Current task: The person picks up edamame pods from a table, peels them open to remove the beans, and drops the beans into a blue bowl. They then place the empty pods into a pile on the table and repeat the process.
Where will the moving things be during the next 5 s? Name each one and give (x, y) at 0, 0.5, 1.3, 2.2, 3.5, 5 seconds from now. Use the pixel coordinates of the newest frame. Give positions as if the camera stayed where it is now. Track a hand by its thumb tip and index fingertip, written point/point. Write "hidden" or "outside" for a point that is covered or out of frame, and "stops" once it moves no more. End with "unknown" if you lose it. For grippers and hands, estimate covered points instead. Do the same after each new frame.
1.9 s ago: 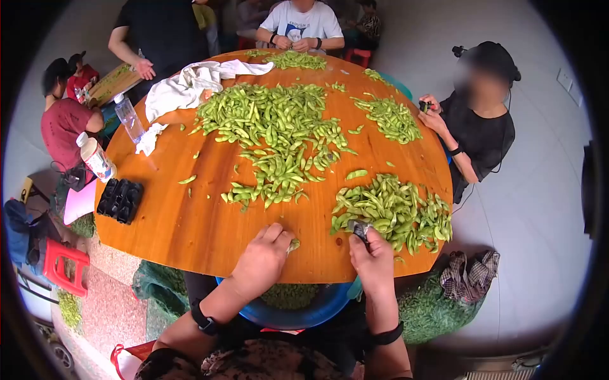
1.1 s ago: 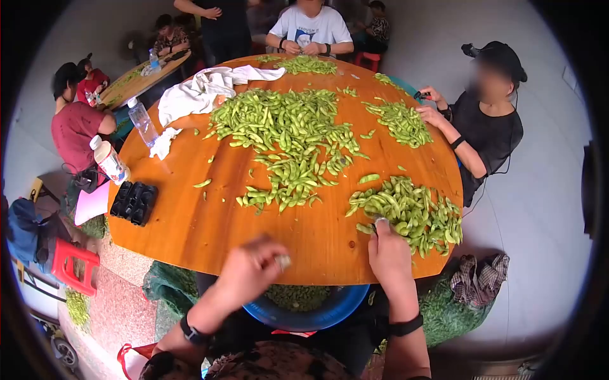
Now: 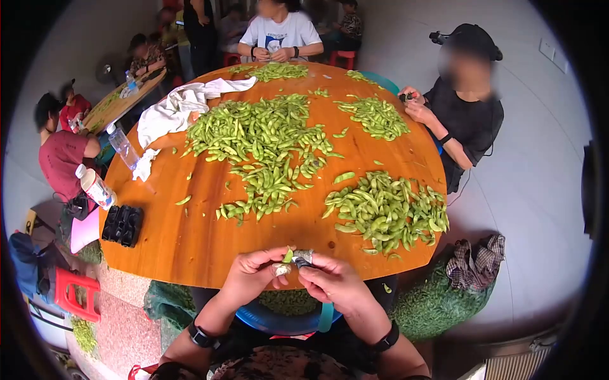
small metal peeling tool: (302, 259) (302, 255) (303, 258) (300, 252) (302, 256) (354, 246)
green edamame pod: (288, 256) (290, 252) (292, 252) (285, 249) (288, 255) (333, 249)
left hand: (282, 267)/(289, 248) (285, 262)/(294, 247) (287, 264)/(294, 241) (284, 255)/(293, 240) (279, 256)/(282, 250) (286, 315)/(302, 311)
right hand: (302, 268)/(295, 268) (301, 264)/(295, 263) (302, 266)/(295, 265) (296, 259)/(291, 256) (292, 262)/(297, 257) (346, 252)/(350, 243)

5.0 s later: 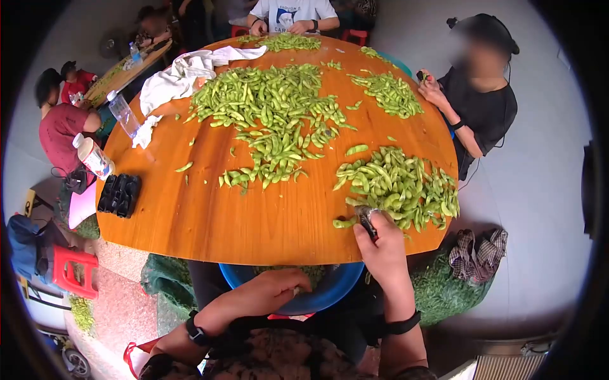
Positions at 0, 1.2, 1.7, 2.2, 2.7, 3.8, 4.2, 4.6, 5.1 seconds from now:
small metal peeling tool: (367, 221) (335, 229) (296, 230) (300, 235) (297, 228) (302, 233) (314, 235) (313, 235) (353, 211)
green edamame pod: hidden hidden (279, 228) (289, 231) (282, 225) (286, 230) (303, 224) (302, 233) (328, 230)
left hand: (289, 294)/(307, 290) (234, 184)/(239, 175) (269, 237)/(287, 214) (279, 245)/(293, 217) (275, 227)/(290, 217) (274, 229)/(288, 218) (273, 238)/(279, 228) (290, 251)/(298, 242) (223, 206)/(228, 191)
right hand: (358, 228)/(363, 218) (331, 245)/(332, 233) (292, 242)/(286, 240) (295, 244)/(291, 238) (294, 236)/(286, 233) (283, 235)/(285, 235) (302, 236)/(312, 243) (303, 247)/(306, 250) (351, 223)/(345, 218)

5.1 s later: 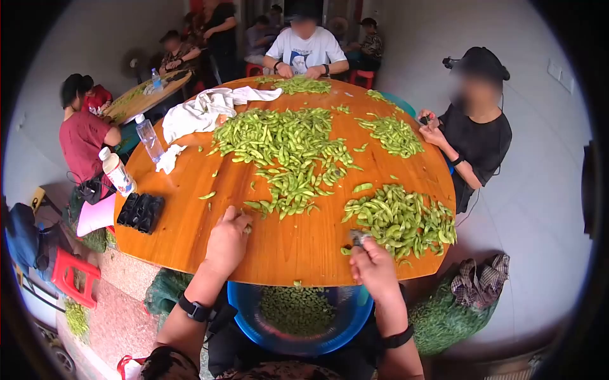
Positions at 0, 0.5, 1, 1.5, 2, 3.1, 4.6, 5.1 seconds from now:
small metal peeling tool: (359, 238) (306, 255) (315, 262) (314, 260) (314, 260) (312, 263) (325, 242) (315, 251)
green edamame pod: (336, 253) (358, 251) (358, 251) (358, 251) (358, 251) (358, 251) hidden hidden
green edamame pod: (247, 228) (297, 250) (303, 259) (301, 255) (302, 257) (300, 258) hidden (350, 250)
green edamame pod: hidden hidden hidden hidden hidden hidden (274, 215) (305, 243)
left hand: (245, 231)/(250, 218) (290, 254)/(299, 245) (295, 269)/(304, 249) (293, 262)/(305, 249) (299, 256)/(305, 247) (294, 266)/(298, 258) (264, 221)/(269, 215) (295, 254)/(309, 237)
right hand: (356, 249)/(352, 245) (304, 265)/(300, 269) (311, 268)/(304, 266) (313, 267)/(306, 264) (310, 273)/(311, 269) (309, 272)/(303, 263) (324, 254)/(319, 253) (314, 259)/(308, 263)

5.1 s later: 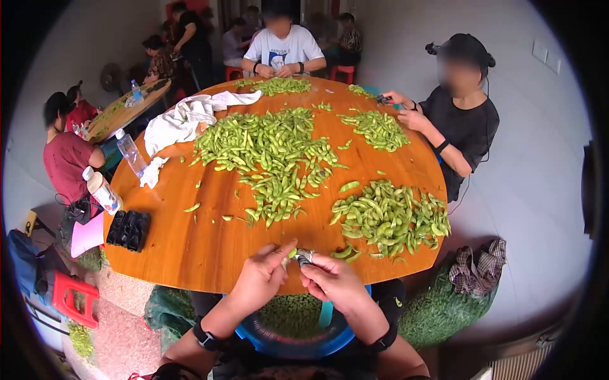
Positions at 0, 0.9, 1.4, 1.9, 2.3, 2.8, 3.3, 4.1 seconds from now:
small metal peeling tool: (304, 258) (303, 260) (297, 261) (299, 256) (329, 242) (317, 252) (302, 263) (302, 264)
green edamame pod: (292, 253) (290, 259) (283, 260) (284, 257) (314, 243) (343, 252) stops
green edamame pod: hidden hidden hidden hidden hidden (248, 230) (291, 259) (289, 262)
left hand: (284, 263)/(297, 244) (287, 269)/(290, 256) (284, 268)/(285, 256) (276, 258)/(284, 250) (271, 256)/(271, 249) (246, 235)/(248, 226) (286, 268)/(290, 253) (287, 270)/(289, 260)
right hand: (303, 267)/(298, 271) (301, 270)/(298, 273) (294, 268)/(290, 266) (296, 266)/(291, 265) (327, 252)/(321, 246) (316, 264)/(312, 262) (299, 273)/(294, 271) (300, 271)/(293, 266)

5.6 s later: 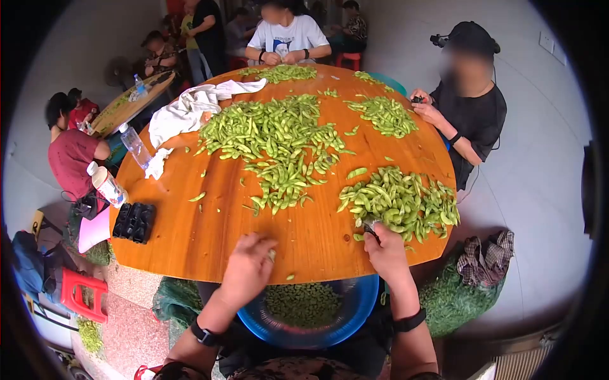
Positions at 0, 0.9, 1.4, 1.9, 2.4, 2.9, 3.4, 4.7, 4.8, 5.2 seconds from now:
small metal peeling tool: (371, 228) (316, 240) (309, 249) (313, 244) (306, 250) (345, 236) (368, 235) (311, 243) (312, 241) (314, 246)
green edamame pod: hidden (276, 224) (298, 245) (297, 245) (291, 246) (328, 233) (351, 231) hidden hidden hidden
green edamame pod: hidden hidden hidden hidden hidden hidden (272, 198) (298, 244) (300, 244) (304, 245)
left hand: (265, 257)/(274, 244) (268, 228)/(275, 217) (293, 257)/(300, 236) (291, 246)/(302, 234) (285, 246)/(298, 239) (279, 266)/(293, 257) (271, 211)/(270, 203) (291, 251)/(303, 234) (292, 252)/(305, 233) (292, 257)/(307, 232)
right hand: (367, 235)/(369, 234) (316, 253)/(314, 255) (307, 260)/(301, 259) (310, 256)/(301, 255) (301, 262)/(297, 253) (339, 248)/(334, 239) (364, 243)/(363, 243) (309, 252)/(303, 250) stops

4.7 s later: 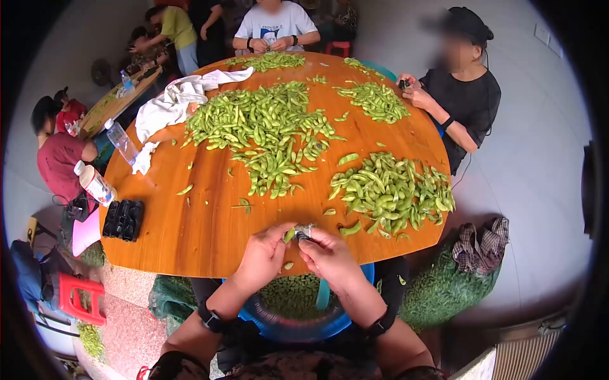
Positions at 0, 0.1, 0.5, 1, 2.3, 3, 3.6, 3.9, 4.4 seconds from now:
small metal peeling tool: (303, 233) (303, 231) (305, 236) (301, 233) (301, 232) (367, 208) (352, 218) (356, 220) (358, 217)
green edamame pod: (289, 235) (291, 234) (295, 236) (291, 232) (288, 228) (307, 229) hidden hidden hidden
thin green stem scrap: (244, 205) (244, 205) (244, 205) (244, 205) (244, 205) (244, 205) (249, 204) (342, 183) hidden
left hand: (282, 242)/(294, 224) (283, 243)/(295, 223) (284, 248)/(298, 222) (283, 240)/(298, 223) (279, 235)/(291, 227) (296, 305)/(308, 297) (247, 215)/(250, 209) (343, 202)/(351, 189) (268, 189)/(272, 185)
right hand: (300, 242)/(295, 240) (300, 242)/(294, 240) (303, 245)/(296, 240) (299, 241)/(297, 242) (296, 239)/(293, 238) (370, 212)/(365, 213) (351, 227)/(352, 221) (356, 228)/(358, 224) (357, 227)/(360, 221)

